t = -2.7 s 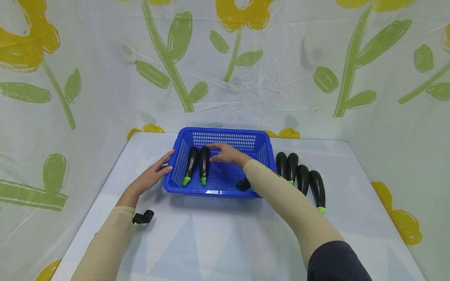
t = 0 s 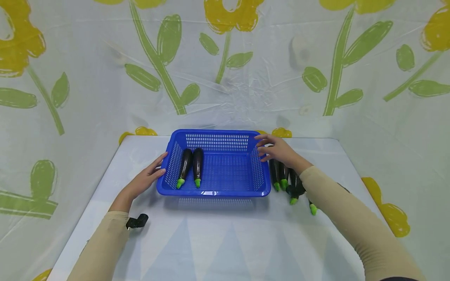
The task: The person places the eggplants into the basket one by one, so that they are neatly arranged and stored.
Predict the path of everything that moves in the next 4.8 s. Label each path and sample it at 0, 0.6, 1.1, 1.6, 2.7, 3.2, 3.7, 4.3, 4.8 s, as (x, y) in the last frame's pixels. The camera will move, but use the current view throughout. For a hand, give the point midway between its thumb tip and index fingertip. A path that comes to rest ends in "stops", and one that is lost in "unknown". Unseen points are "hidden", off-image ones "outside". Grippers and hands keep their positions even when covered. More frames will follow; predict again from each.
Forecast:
dark purple eggplant with green stem: (308, 185) (308, 185) (308, 185) (308, 185) (309, 189) (310, 186) (309, 181) (301, 175) (293, 171)
right hand: (255, 144) (275, 145) (294, 153) (306, 163) (306, 177) (309, 174) (309, 169) (301, 162) (292, 157)

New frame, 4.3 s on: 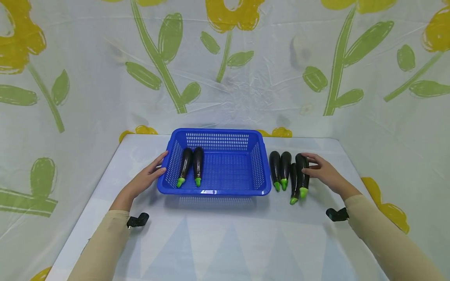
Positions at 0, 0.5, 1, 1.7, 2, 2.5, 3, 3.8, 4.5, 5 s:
dark purple eggplant with green stem: (303, 174) (294, 170) (287, 164) (278, 158) (274, 157) (268, 155) (259, 154) (243, 154) (231, 154) (221, 158)
right hand: (301, 161) (292, 157) (285, 152) (276, 145) (272, 144) (266, 143) (255, 141) (238, 142) (226, 142) (216, 146)

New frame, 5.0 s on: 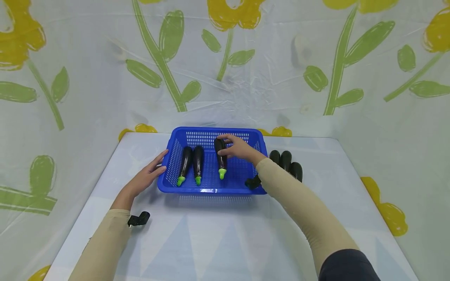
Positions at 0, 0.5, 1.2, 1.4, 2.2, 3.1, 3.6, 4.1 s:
dark purple eggplant with green stem: (221, 157) (216, 159) (208, 164) stops
right hand: (216, 145) (210, 148) (207, 154) (207, 154) (211, 150) (227, 148) (238, 146) (250, 143)

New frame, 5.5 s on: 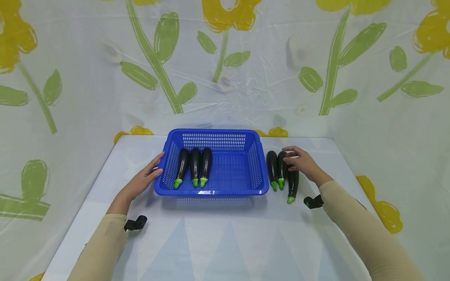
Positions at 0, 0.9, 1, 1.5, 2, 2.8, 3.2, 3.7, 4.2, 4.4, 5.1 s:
dark purple eggplant with green stem: (293, 183) (293, 183) (293, 183) (293, 181) (293, 182) (294, 174) (289, 170) (284, 166) (279, 162) (276, 158) (266, 153)
right hand: (283, 154) (292, 165) (292, 166) (291, 170) (292, 170) (292, 162) unknown

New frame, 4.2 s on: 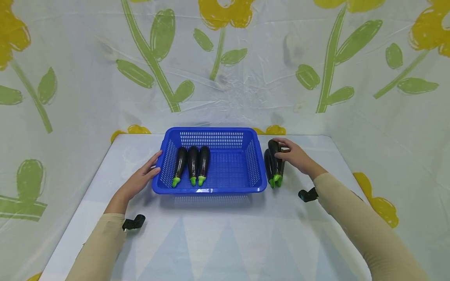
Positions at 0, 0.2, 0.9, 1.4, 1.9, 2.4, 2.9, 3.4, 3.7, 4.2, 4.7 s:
dark purple eggplant with green stem: (276, 159) (274, 156) (264, 151) (251, 151) (240, 152) (232, 152) (225, 154) (220, 159) (217, 163) stops
right hand: (273, 147) (272, 144) (261, 138) (247, 138) (235, 139) (227, 139) (220, 142) (214, 149) (212, 152) (212, 154) (215, 152)

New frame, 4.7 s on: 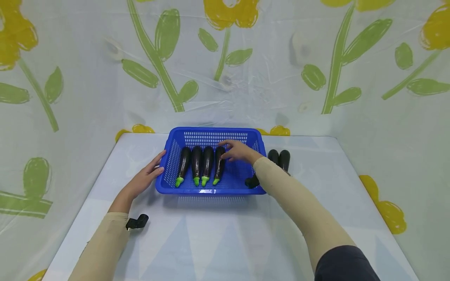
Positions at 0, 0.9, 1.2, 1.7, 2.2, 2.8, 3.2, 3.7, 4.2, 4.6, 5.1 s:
right hand: (219, 151) (230, 148) (233, 147) (242, 143) (255, 139) (271, 140) (280, 144) (284, 150) (283, 155) stops

